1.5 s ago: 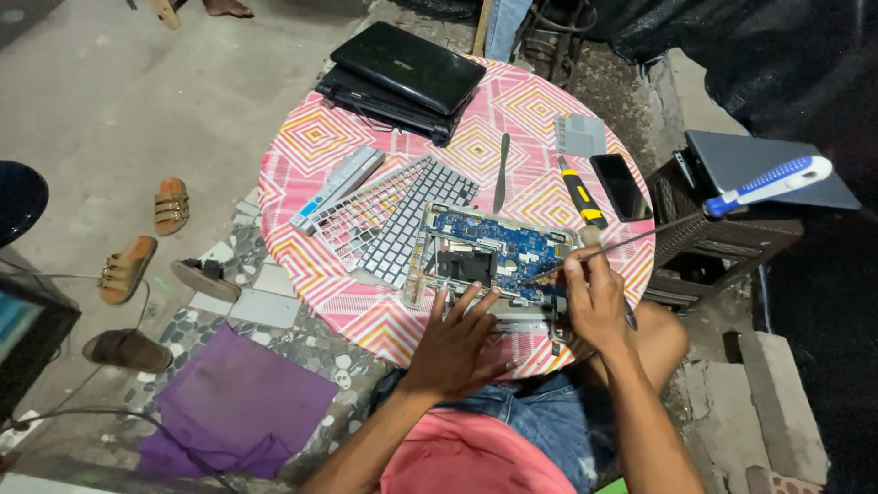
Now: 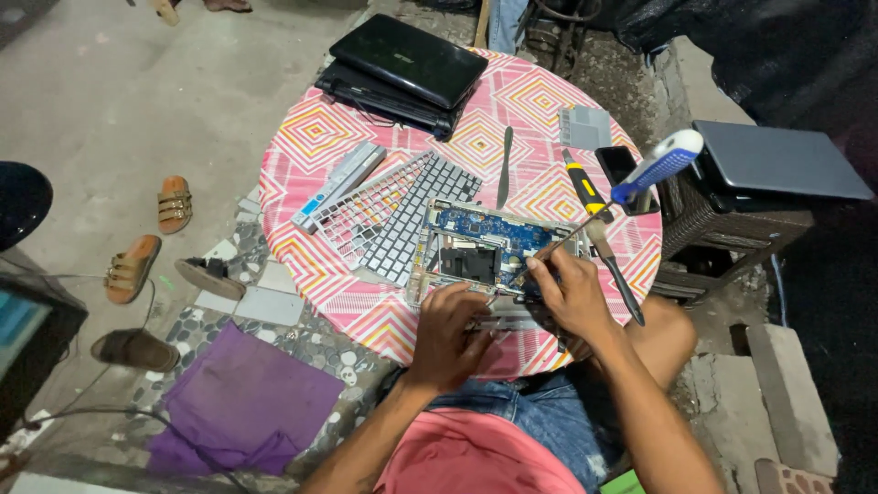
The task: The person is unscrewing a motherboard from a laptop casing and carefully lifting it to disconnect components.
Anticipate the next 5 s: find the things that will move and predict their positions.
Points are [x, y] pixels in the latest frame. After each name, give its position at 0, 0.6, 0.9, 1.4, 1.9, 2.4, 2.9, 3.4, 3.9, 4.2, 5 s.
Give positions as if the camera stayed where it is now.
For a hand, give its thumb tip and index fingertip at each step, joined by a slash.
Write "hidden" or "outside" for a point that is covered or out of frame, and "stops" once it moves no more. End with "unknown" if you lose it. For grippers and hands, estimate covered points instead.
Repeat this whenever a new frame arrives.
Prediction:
long screwdriver with blue and white handle: [608, 206] [596, 202] [585, 193] [586, 199] [578, 193] [591, 220] [583, 203] [577, 199] [594, 222] [736, 339] [668, 387]
left hand: [497, 331]/[487, 314] [566, 246]/[560, 243] [560, 245]/[556, 236] [566, 244]/[549, 241] [555, 238]/[548, 241] [554, 257]/[540, 257] [549, 254]/[527, 258] [552, 248]/[533, 258] [540, 279]/[541, 269] [498, 315]/[503, 298] [521, 387]/[502, 408]
right hand: [533, 265]/[537, 269] [542, 267]/[544, 278] [539, 266]/[537, 272] [532, 265]/[537, 268] [563, 249]/[562, 231] [643, 195]/[661, 144] [630, 141]/[656, 136] [574, 217]/[572, 219] [555, 237]/[558, 244] [642, 302]/[618, 314] [588, 396]/[572, 388]

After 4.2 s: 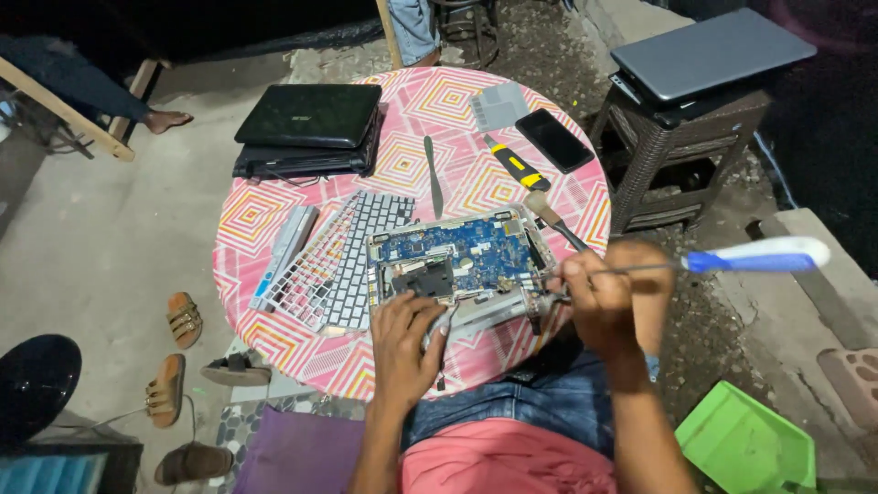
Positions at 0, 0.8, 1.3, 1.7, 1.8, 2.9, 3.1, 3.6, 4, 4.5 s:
long screwdriver with blue and white handle: [672, 265] [630, 335] [622, 339] [605, 338] [605, 337] [602, 340] [606, 343] [599, 343] [583, 325] [446, 428]
left hand: [442, 327]/[443, 309] [485, 388]/[479, 414] [483, 400]/[491, 406] [486, 402]/[489, 414] [489, 403]/[490, 415] [494, 409]/[483, 434] [497, 423]/[498, 407] [501, 424]/[502, 409] [505, 432]/[511, 413] [509, 476]/[515, 437]
right hand: [572, 263]/[559, 281] [559, 371]/[546, 368] [536, 388]/[530, 401] [527, 394]/[524, 407] [528, 393]/[525, 407] [532, 390]/[532, 395] [534, 386]/[535, 395] [539, 383]/[539, 390] [550, 372]/[538, 387] [533, 465]/[556, 476]

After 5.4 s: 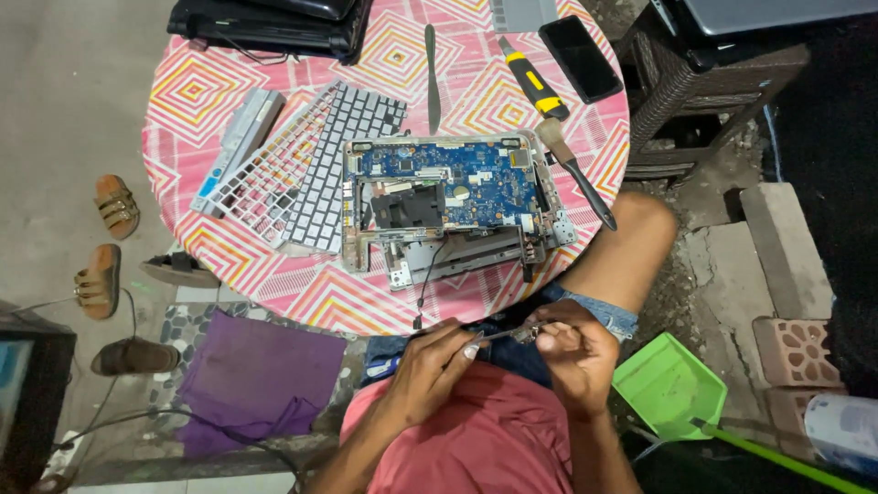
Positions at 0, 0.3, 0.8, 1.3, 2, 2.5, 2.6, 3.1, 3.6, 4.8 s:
long screwdriver with blue and white handle: [453, 349] [453, 350] [452, 347] [451, 344] [446, 348] [452, 325] [453, 327] [445, 335] [450, 338] [459, 346]
left hand: [473, 347]/[486, 344] [472, 347]/[487, 338] [476, 347]/[487, 330] [473, 344]/[486, 328] [489, 336]/[516, 327] [490, 321]/[500, 322] [488, 317]/[498, 321] [494, 314]/[477, 339] [496, 312]/[480, 337] [499, 322]/[478, 345]
right hand: [540, 336]/[541, 318] [549, 339]/[545, 322] [530, 341]/[540, 318] [531, 336]/[535, 315] [514, 299]/[521, 278] [560, 296]/[555, 276] [560, 291]/[559, 280] [559, 281]/[559, 271] [561, 273]/[562, 266] [574, 269]/[562, 268]

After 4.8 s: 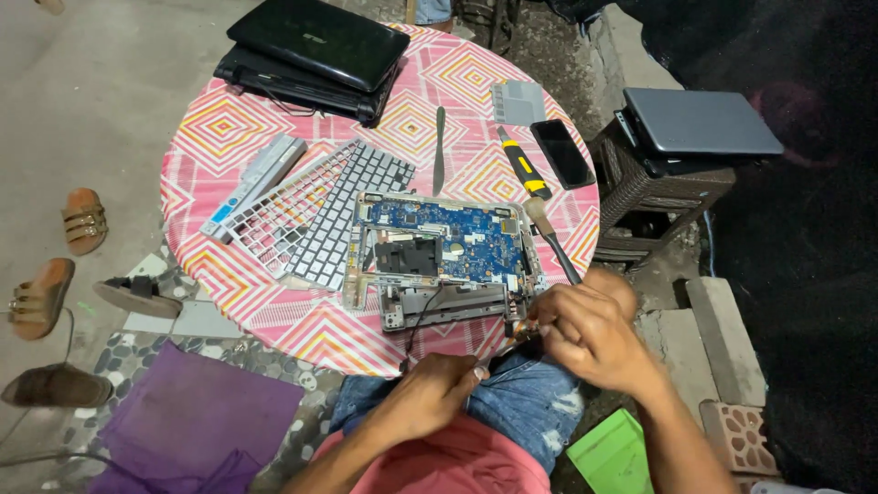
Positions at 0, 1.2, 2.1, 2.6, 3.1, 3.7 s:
long screwdriver with blue and white handle: [446, 388] [455, 317] hidden hidden [519, 394] [491, 351]
left hand: [483, 370]/[461, 391] [493, 313]/[457, 327] unknown
right hand: [553, 326]/[544, 323] [488, 234]/[484, 232] [501, 223]/[501, 220] [508, 207]/[508, 204] [523, 237]/[521, 236] [517, 240]/[514, 242]

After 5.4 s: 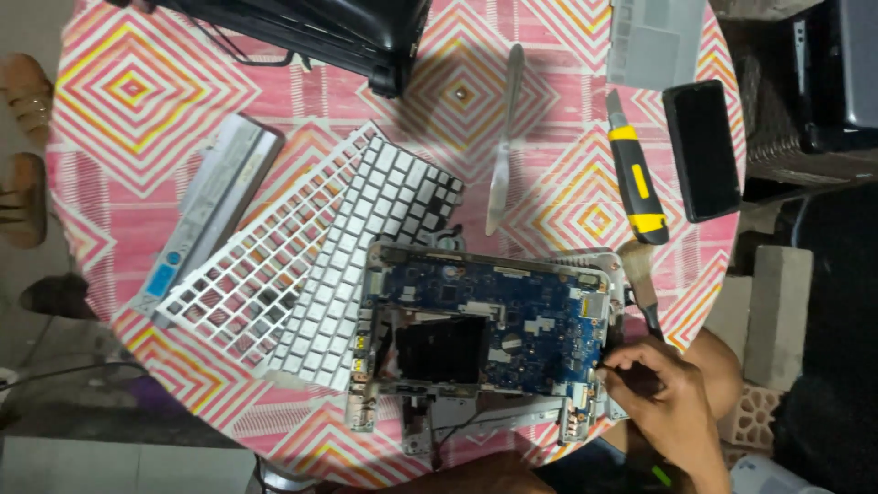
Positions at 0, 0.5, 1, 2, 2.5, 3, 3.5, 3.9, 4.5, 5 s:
long screwdriver with blue and white handle: hidden hidden outside outside [849, 389] [831, 374] [839, 376] [844, 392] [834, 408] outside
blue motherboard in silver laptop frame: [480, 327] [480, 327] [480, 327] [481, 338] [479, 329] [483, 325] [487, 327] [495, 341] [496, 349] [496, 349]
right hand: [607, 371]/[609, 368] [590, 365]/[584, 364] [702, 416]/[708, 415] [771, 386]/[754, 383] [664, 337]/[647, 337] [668, 337]/[653, 336] [676, 339]/[656, 338] [698, 372]/[667, 368] [671, 376]/[638, 372] [677, 398]/[645, 385]

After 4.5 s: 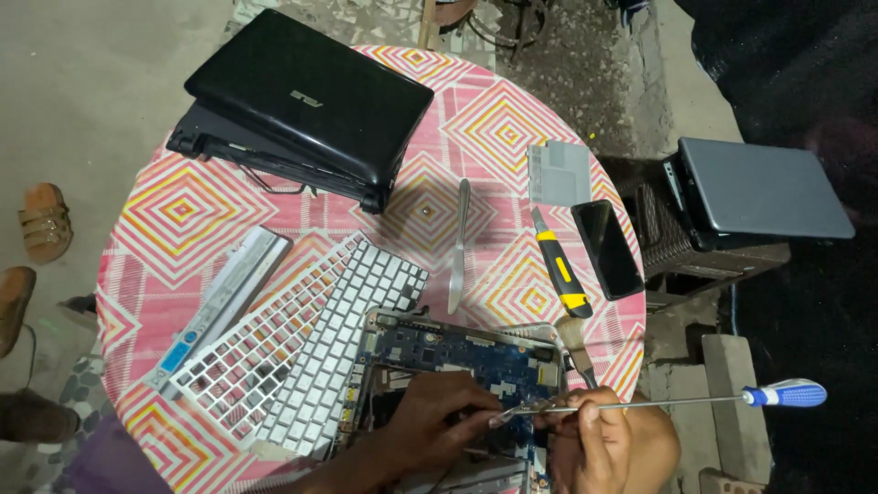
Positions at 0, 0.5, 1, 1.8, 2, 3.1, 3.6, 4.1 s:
long screwdriver with blue and white handle: [686, 401] [728, 426] [734, 432] [711, 372] [717, 392] [727, 413] [759, 434] [749, 437]
left hand: [501, 417]/[500, 411] [506, 421]/[507, 418] [506, 421]/[504, 423] [496, 429]/[494, 427] [503, 444]/[500, 440] [509, 462]/[512, 429] [500, 404]/[494, 375] [493, 400]/[495, 371]
right hand: [592, 403]/[571, 406] [598, 419]/[578, 417] [585, 423]/[568, 422] [578, 398]/[566, 403] [583, 411]/[572, 421] [585, 426]/[571, 433] [639, 441]/[623, 428] [625, 438]/[609, 441]

